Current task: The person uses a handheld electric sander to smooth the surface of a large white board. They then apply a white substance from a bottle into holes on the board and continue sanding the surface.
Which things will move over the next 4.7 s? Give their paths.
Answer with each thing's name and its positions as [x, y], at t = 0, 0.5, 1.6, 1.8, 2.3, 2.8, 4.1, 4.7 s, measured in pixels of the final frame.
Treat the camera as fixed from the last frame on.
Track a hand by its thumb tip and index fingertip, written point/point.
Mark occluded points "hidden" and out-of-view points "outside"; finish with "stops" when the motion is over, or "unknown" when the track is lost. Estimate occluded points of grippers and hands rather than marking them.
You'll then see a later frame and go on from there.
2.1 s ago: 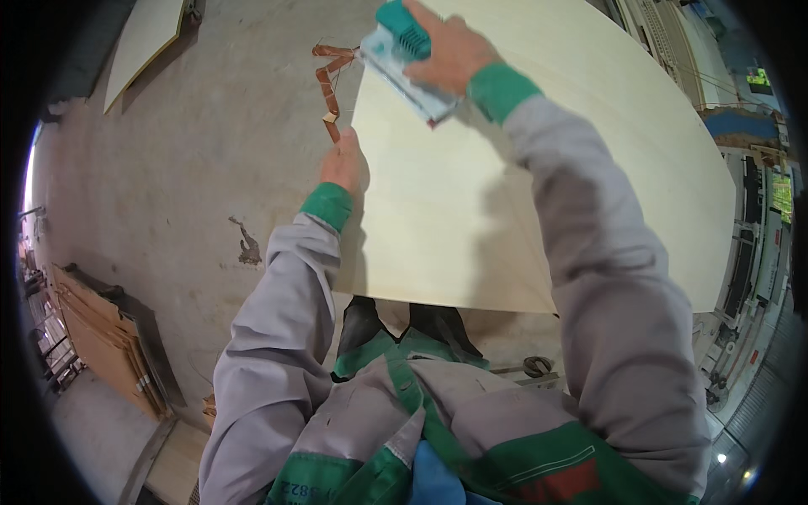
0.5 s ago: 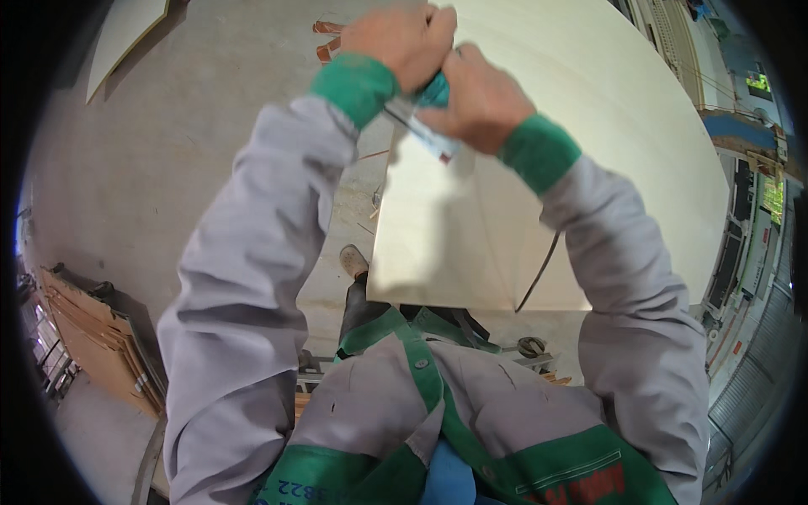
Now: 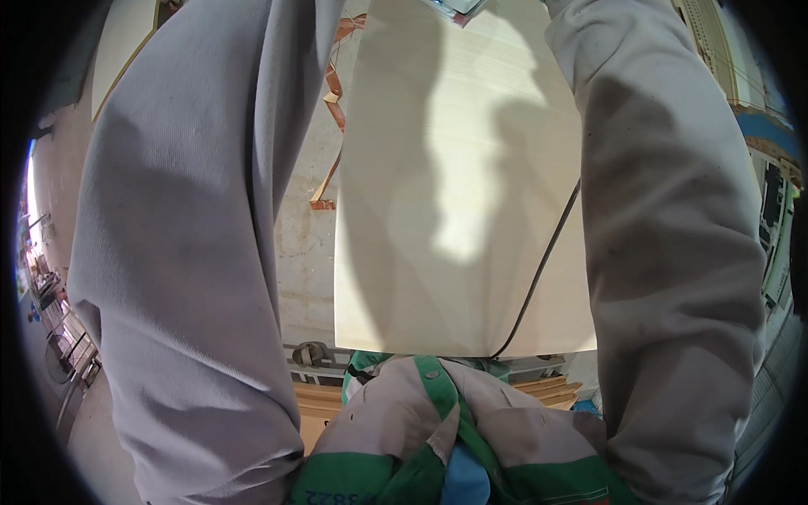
teal corded electric sander: [457, 6] [428, 49] [570, 298] [627, 271] [568, 77] outside [660, 272] [566, 120]
left hand: outside outside [336, 201]/[319, 188] [345, 209]/[345, 202] [339, 242]/[356, 247] [340, 253]/[352, 268] [325, 205]/[335, 205] [310, 208]/[315, 215]
right hand: outside [424, 31]/outside [565, 309]/[621, 276] [617, 280]/[670, 254] [570, 94]/[615, 31] outside [659, 273]/[694, 270] [553, 142]/[592, 68]

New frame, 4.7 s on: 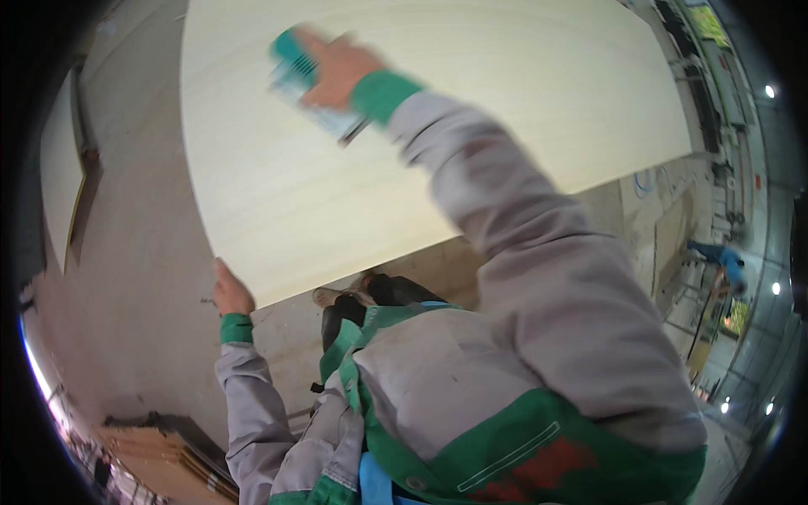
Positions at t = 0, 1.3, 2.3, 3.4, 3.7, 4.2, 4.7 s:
teal corded electric sander: [309, 80] [478, 171] [206, 14] outside outside outside outside
left hand: [216, 260]/[234, 270] [276, 288]/[286, 288] [200, 193]/[207, 199] outside outside outside outside
right hand: [308, 100]/[304, 33] [485, 191]/[509, 128] [206, 18]/outside outside [203, 9]/outside outside outside

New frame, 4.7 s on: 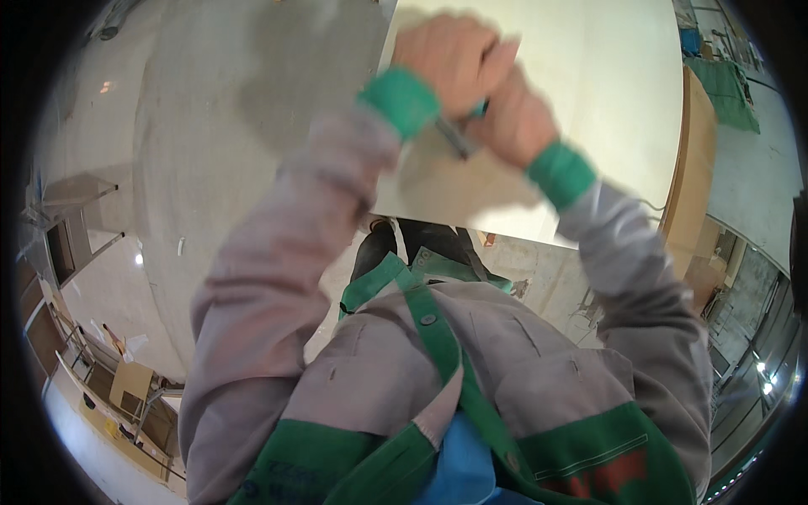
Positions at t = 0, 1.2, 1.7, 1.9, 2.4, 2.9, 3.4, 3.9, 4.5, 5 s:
teal corded electric sander: [465, 107] [508, 87] [606, 218] [591, 226] [542, 1] [382, 134] [423, 44] [428, 8] [428, 8] outside
left hand: [507, 62]/[479, 50] [407, 216]/[406, 204] [466, 214]/[454, 204] [439, 209]/[439, 203] [376, 194]/[367, 186] [372, 193]/[372, 191] [291, 169]/[304, 173] [316, 57]/[316, 37] [443, 8]/outside outside
right hand: [462, 106]/[475, 71] [520, 107]/[525, 22] [607, 238]/[629, 192] [598, 247]/[620, 200] [540, 5]/outside [411, 163]/[390, 82] [441, 64]/outside [436, 31]/outside [412, 38]/[460, 3] outside

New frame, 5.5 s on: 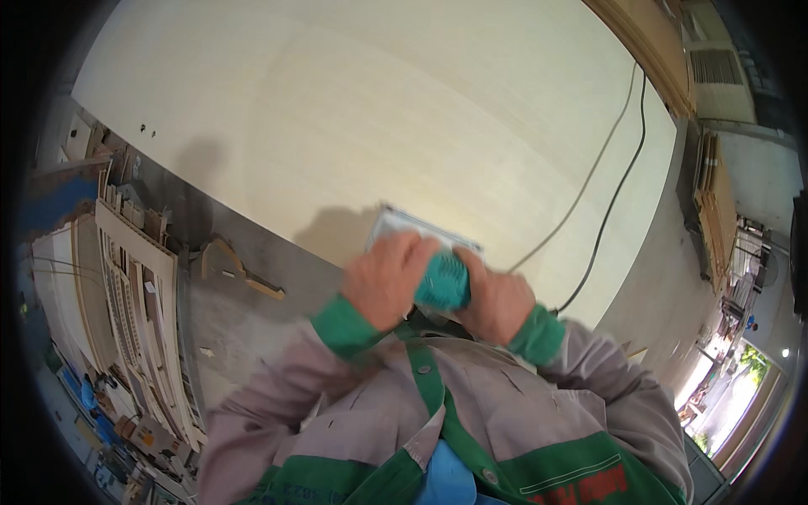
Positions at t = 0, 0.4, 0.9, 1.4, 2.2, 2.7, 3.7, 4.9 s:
teal corded electric sander: [436, 269] [460, 53] [502, 292] [586, 153] [282, 220] [507, 332] [406, 268] [172, 153]
left hand: [415, 259]/[433, 236] [443, 15]/outside [500, 282]/[516, 267] [583, 128]/[599, 121] [268, 220]/[264, 183] [501, 335]/[511, 316] [366, 248]/[377, 217] [160, 149]/[161, 121]
right hand: [452, 297]/[461, 244] [485, 59]/[501, 40] [506, 327]/[522, 278] [576, 168]/[583, 167] [312, 247]/[320, 205] [521, 357]/[523, 304] [428, 294]/[426, 235] [181, 183]/[188, 127]

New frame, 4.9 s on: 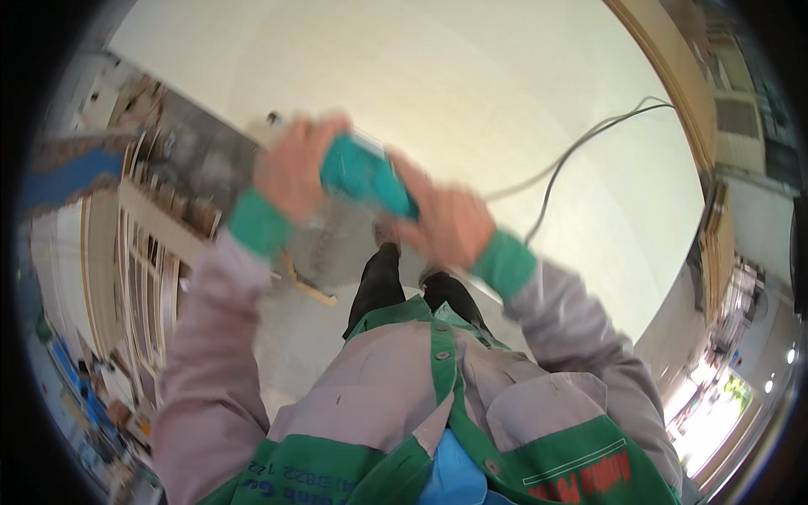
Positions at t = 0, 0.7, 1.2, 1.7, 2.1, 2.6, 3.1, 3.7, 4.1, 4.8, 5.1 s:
teal corded electric sander: [365, 174] [533, 72] [553, 41] [568, 99] [446, 250] [464, 58] [530, 270] [277, 152] [200, 32] [343, 82] outside
left hand: [328, 158]/[347, 123] [521, 41]/[541, 35] [548, 5]/[563, 1] [551, 66]/[571, 59] [425, 242]/[433, 215] [437, 35]/[452, 16] [528, 259]/[545, 237] [254, 150]/[252, 117] [181, 19]/[185, 7] [320, 58]/[341, 37] outside
right hand: [388, 220]/[397, 149] [544, 110]/[558, 84] [575, 63]/[576, 50] [578, 137]/[575, 111] [467, 300]/[474, 232] [487, 98]/[486, 74] [545, 309]/[549, 277] [311, 181]/[305, 128] [212, 31]/[220, 11] [363, 127]/[381, 67] [444, 19]/outside

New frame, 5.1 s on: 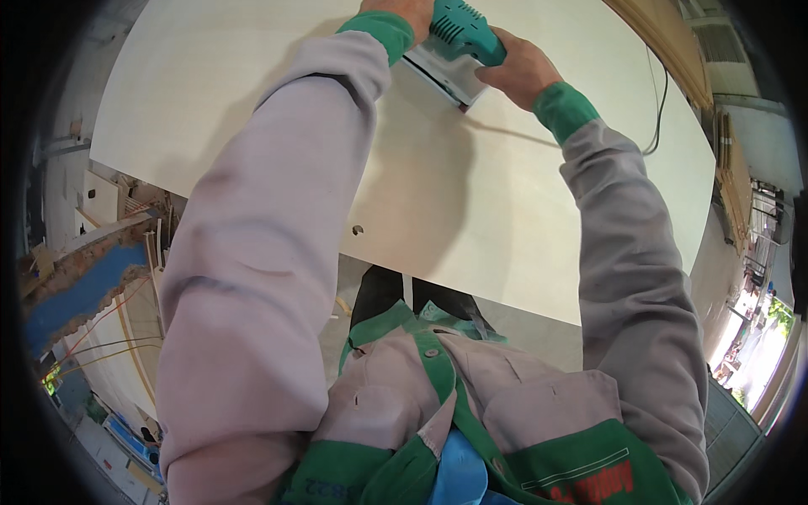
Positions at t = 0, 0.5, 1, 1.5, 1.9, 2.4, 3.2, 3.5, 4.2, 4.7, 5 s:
teal corded electric sander: [457, 44] [446, 232] [522, 21] [514, 204] [292, 247] [196, 139] [204, 203] [130, 163] [225, 206] [209, 166] [246, 13]
left hand: [432, 14]/[443, 0] [417, 219]/[429, 191] outside [496, 179]/[512, 158] [262, 244]/[257, 213] [171, 138]/[167, 114] [188, 203]/[177, 180] [122, 166]/[113, 146] [203, 195]/[202, 170] [191, 158]/[194, 136] [231, 4]/outside
right hand: [484, 80]/[480, 42] [481, 275]/[469, 208] [547, 44]/[542, 25] [543, 248]/[535, 194] [342, 272]/[316, 212] [225, 149]/[206, 106] [239, 213]/[214, 172] [144, 168]/[139, 143] [247, 237]/[242, 186] [234, 187]/[236, 147] [262, 25]/[270, 9]

